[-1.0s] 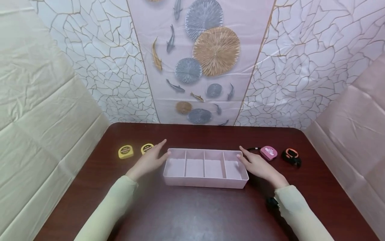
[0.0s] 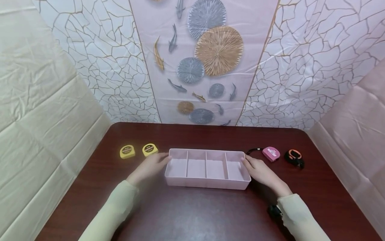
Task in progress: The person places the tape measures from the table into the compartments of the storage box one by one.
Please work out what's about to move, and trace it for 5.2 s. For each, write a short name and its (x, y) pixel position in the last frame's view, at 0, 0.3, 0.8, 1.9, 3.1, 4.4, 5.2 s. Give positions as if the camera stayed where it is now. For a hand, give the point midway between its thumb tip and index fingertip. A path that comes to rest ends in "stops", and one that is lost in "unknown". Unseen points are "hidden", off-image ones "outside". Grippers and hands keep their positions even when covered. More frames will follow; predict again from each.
right hand: (245, 155) (246, 154) (245, 153) (254, 145) (290, 144) (293, 153) (295, 156)

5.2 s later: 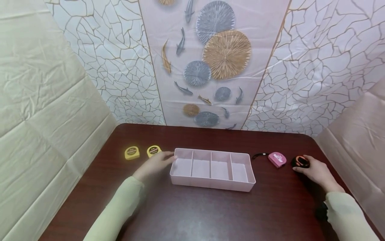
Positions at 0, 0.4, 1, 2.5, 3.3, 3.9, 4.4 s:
black and orange tape measure: (300, 163) (301, 164) (306, 159) (337, 134) (336, 133) (315, 133) (298, 131)
right hand: (302, 162) (302, 162) (306, 158) (335, 134) (332, 132) (313, 131) (296, 129)

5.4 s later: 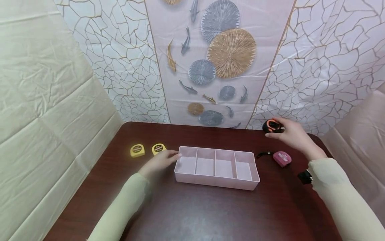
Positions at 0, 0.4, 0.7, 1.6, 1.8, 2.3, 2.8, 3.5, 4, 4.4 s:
black and orange tape measure: (273, 127) (259, 124) (248, 124) (230, 114) (227, 114) (221, 116) (214, 119) (204, 122) (203, 123) (201, 126)
right hand: (271, 125) (258, 123) (247, 122) (231, 113) (227, 112) (220, 115) (214, 118) (203, 122) (203, 124) (201, 126)

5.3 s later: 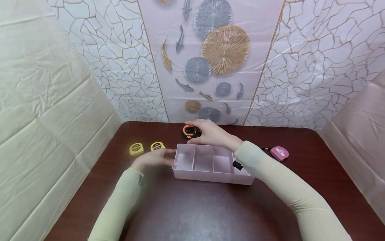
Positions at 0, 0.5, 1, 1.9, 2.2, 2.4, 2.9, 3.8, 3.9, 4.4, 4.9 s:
black and orange tape measure: (191, 132) (188, 135) (185, 142) (183, 152) (183, 155) (183, 156) (183, 156) (184, 156) (184, 156) (183, 155) (184, 160)
right hand: (190, 132) (188, 136) (185, 142) (185, 153) (185, 157) stops

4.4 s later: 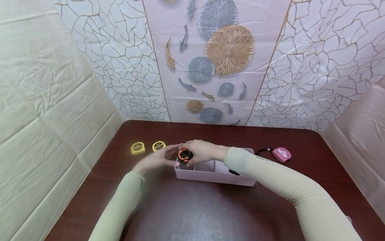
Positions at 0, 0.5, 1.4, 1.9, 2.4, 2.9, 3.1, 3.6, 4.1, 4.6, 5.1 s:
right hand: (187, 157) (187, 157) (189, 151) (191, 148) (199, 140) (208, 135) (212, 132) (219, 129) (230, 125) (244, 121) (256, 121)

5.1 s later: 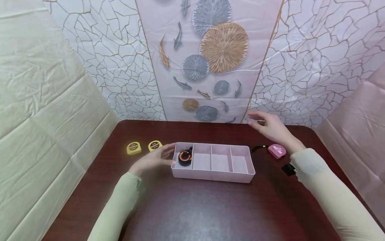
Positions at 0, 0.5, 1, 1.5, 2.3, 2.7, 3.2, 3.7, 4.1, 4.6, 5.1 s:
pink tape measure with black strap: (277, 151) (277, 151) (277, 151) (277, 151) (277, 151) (275, 151) (275, 150) (277, 151) (278, 151) (279, 146) (282, 141)
right hand: (251, 119) (263, 123) (271, 128) (275, 131) (277, 141) (278, 146) (278, 149) (279, 149) (280, 148) (282, 144) (284, 138)

